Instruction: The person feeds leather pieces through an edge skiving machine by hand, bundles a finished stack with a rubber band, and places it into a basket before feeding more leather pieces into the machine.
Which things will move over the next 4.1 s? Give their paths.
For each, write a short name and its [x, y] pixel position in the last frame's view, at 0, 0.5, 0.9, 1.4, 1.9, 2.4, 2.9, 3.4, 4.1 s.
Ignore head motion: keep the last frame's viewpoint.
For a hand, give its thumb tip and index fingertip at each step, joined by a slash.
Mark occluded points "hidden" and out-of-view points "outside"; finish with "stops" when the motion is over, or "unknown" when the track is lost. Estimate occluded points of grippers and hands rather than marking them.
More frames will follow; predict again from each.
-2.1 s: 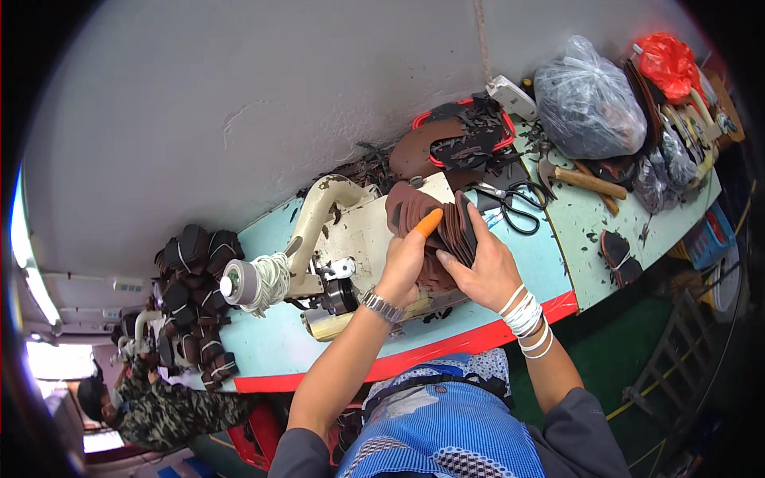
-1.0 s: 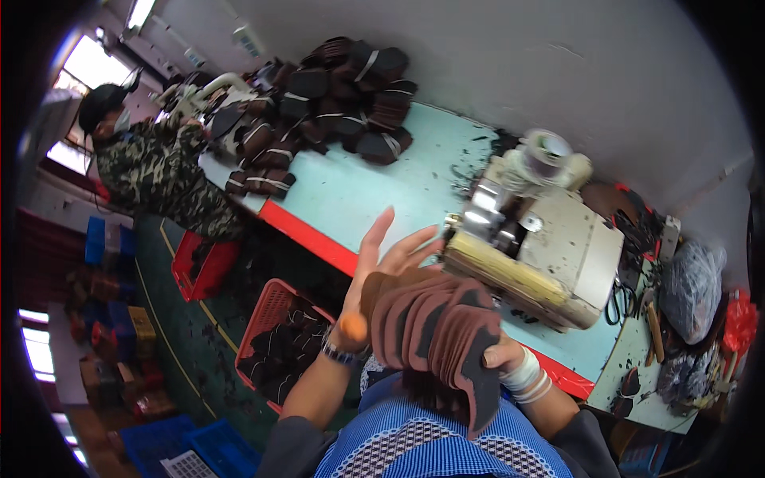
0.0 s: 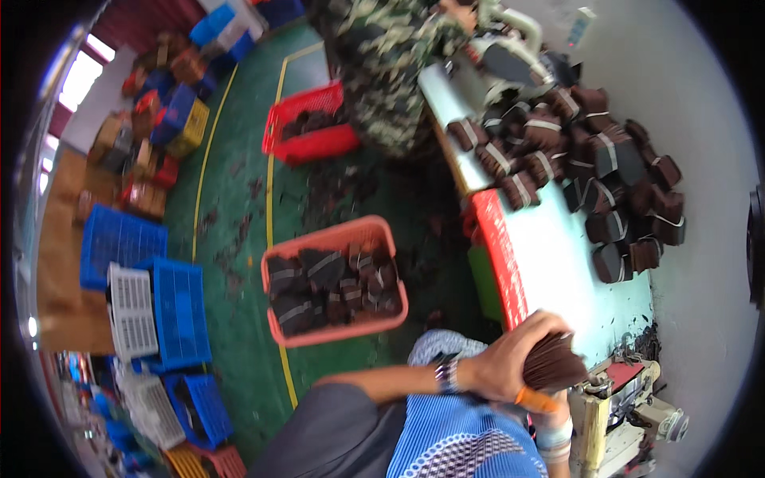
stack of black leather pieces with brown edges: [552, 362] [583, 276] [566, 271] [546, 316] [497, 260] [529, 364] [464, 322] [378, 293] hidden
white rubber band: hidden hidden hidden [533, 322] [498, 303] [509, 348] [456, 321] [381, 284] hidden
left hand: [546, 411]/[569, 324] [570, 376]/[566, 363] [558, 369]/[542, 370] [510, 280]/[512, 271] [466, 275]/[482, 253] [483, 391]/[528, 332] [446, 333]/[445, 310] [377, 288]/[385, 290] [455, 275]/[455, 274]
right hand: [537, 403]/[546, 349] [573, 319]/[582, 302] [558, 309]/[563, 291] [556, 356]/[550, 332] [591, 329]/[595, 336] [546, 282]/[544, 296] [471, 323]/[503, 329] [540, 304]/[540, 297] [669, 431]/[672, 421]

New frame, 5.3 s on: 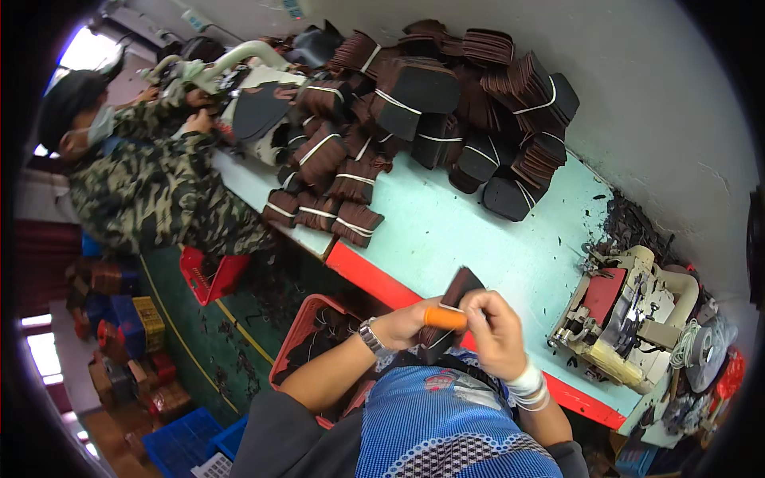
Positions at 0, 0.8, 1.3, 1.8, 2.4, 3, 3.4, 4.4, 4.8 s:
stack of brown leather pieces: [449, 311] [450, 300] [451, 295] [503, 327] [448, 303] [389, 286] [438, 291] [478, 296] [478, 304]
small bunch of brown leather pieces: hidden hidden hidden hidden hidden [446, 273] [461, 262] hidden hidden
left hand: [447, 309]/[469, 313] [454, 377]/[479, 302] [455, 295]/[469, 295] [500, 322]/[511, 316] [442, 311]/[451, 291] [403, 279]/[410, 269] [428, 284]/[449, 285] [485, 299]/[484, 296] [466, 271]/[483, 275]
right hand: [469, 312]/[470, 324] [410, 402]/[466, 301] [458, 320]/[449, 319] [509, 345]/[496, 360] [461, 328]/[467, 324] [435, 289]/[447, 286] [443, 310]/[449, 317] [483, 304]/[491, 301] [498, 321]/[502, 304]

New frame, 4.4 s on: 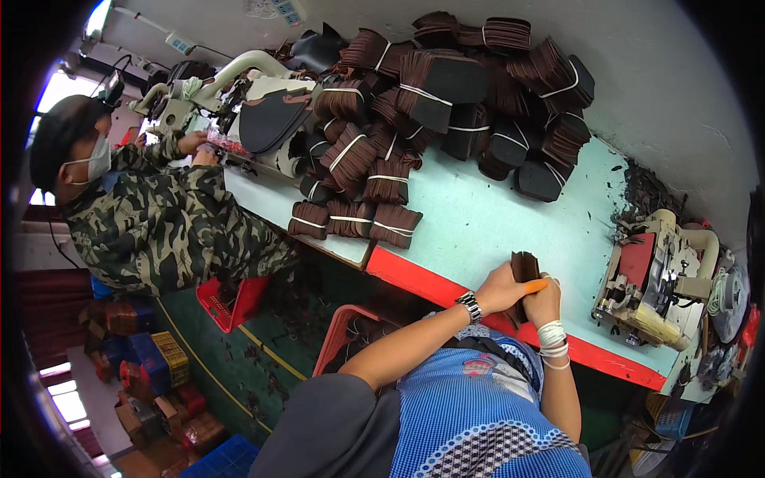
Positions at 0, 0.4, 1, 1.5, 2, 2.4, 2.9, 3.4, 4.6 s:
stack of brown leather pieces: [524, 281] [533, 288] [541, 341] [620, 363] [631, 332] [640, 338] [639, 336] [638, 332] [647, 331]
left hand: [534, 282]/[532, 280] [518, 257]/[531, 259] [563, 339]/[580, 305] [624, 354]/[636, 340] [640, 297]/[632, 304] [654, 303]/[649, 309] [643, 310]/[637, 307] [640, 301]/[637, 304] [648, 300]/[639, 303]
right hand: [527, 288]/[535, 284] [555, 301]/[554, 284] [554, 343]/[533, 320] [624, 370]/[627, 338] [645, 338]/[637, 328] [650, 342]/[647, 332] [651, 344]/[648, 336] [650, 343]/[646, 334] [652, 349]/[658, 331]

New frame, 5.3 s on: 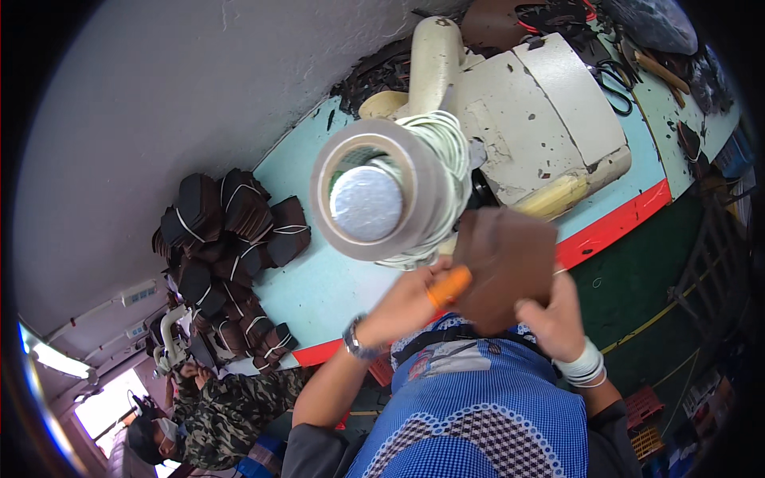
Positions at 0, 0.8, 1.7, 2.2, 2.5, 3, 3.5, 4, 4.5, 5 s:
stack of brown leather pieces: [502, 265] [387, 314] [387, 314] [387, 314] [387, 314] [390, 300] [393, 301] [401, 303] stops
brown leather piece with black backing: hidden [444, 285] [469, 272] [451, 278] [508, 209] [546, 141] [529, 151] stops
brown leather piece with black backing: hidden hidden hidden hidden hidden hidden [470, 289] [459, 243] [466, 274] [450, 269]
left hand: [462, 271]/[466, 268] [411, 281]/[417, 279] [422, 261]/[432, 279] [427, 238]/[434, 246] [399, 250]/[406, 254] [372, 295]/[366, 280] [429, 289]/[435, 288] [375, 235]/[371, 234] [423, 257]/[435, 275] [428, 238]/[431, 246]
right hand: [509, 299]/[512, 252] [485, 266]/[477, 267] [487, 292]/[479, 285] [492, 268]/[471, 277] [520, 227]/[520, 224] [549, 176]/[559, 167] [506, 262]/[502, 263] [478, 240]/[477, 256] [496, 290]/[488, 286] [485, 281]/[462, 285]

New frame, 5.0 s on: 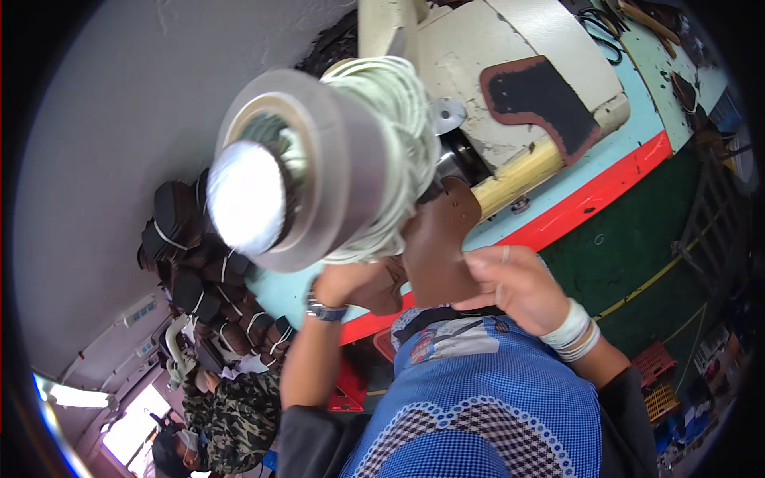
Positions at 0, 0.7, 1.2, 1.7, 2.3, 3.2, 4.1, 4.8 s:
brown leather piece with black backing: [440, 245] [508, 104] stops
brown leather piece with black backing: hidden [418, 288] [421, 224] [483, 247] [447, 246] [527, 105] stops
brown leather piece with black backing: hidden hidden hidden hidden hidden [438, 280] [487, 201] [452, 250]
left hand: [412, 212]/[417, 221] [402, 301]/[392, 300] [322, 211]/[320, 210] [427, 243]/[435, 256] [425, 209]/[427, 213] [415, 288]/[412, 285] [418, 205]/[420, 217] [416, 196]/[433, 201]
right hand: [480, 254]/[455, 261] [447, 295]/[453, 280] [432, 236]/[419, 257] [510, 264]/[501, 257] [487, 245]/[463, 252] [470, 262]/[467, 246] [514, 202]/[517, 202] [505, 224]/[478, 238]

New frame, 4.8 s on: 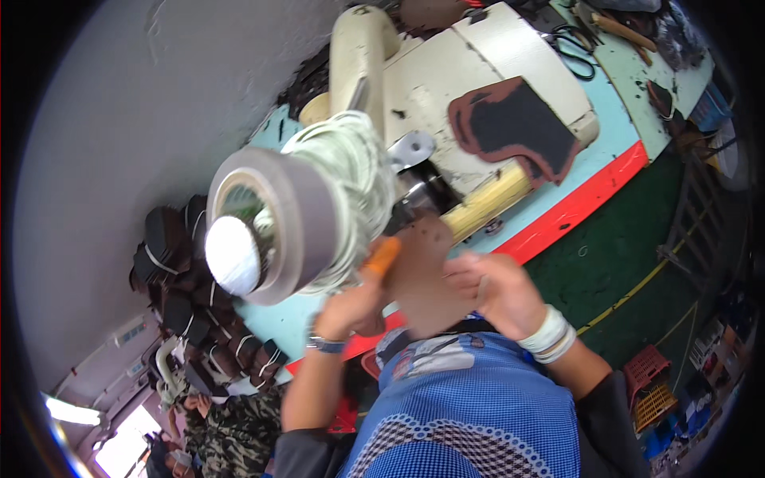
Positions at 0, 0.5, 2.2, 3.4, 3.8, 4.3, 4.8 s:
stack of brown leather pieces: hidden hidden [371, 303] [389, 292] [393, 292] [376, 285] [380, 289]
brown leather piece with black backing: [424, 275] [534, 108] [499, 122] stops
left hand: [387, 226]/[405, 230] [389, 288]/[389, 300] [361, 303]/[328, 294] [381, 317]/[348, 279] [384, 317]/[351, 277] [377, 296]/[337, 279] [379, 304]/[336, 280]
right hand: [472, 249]/[448, 263] [542, 153]/[552, 137] [551, 146]/[553, 129] [575, 116]/[559, 113] [571, 121]/[561, 114] [554, 123]/[548, 121] [554, 126]/[550, 116]

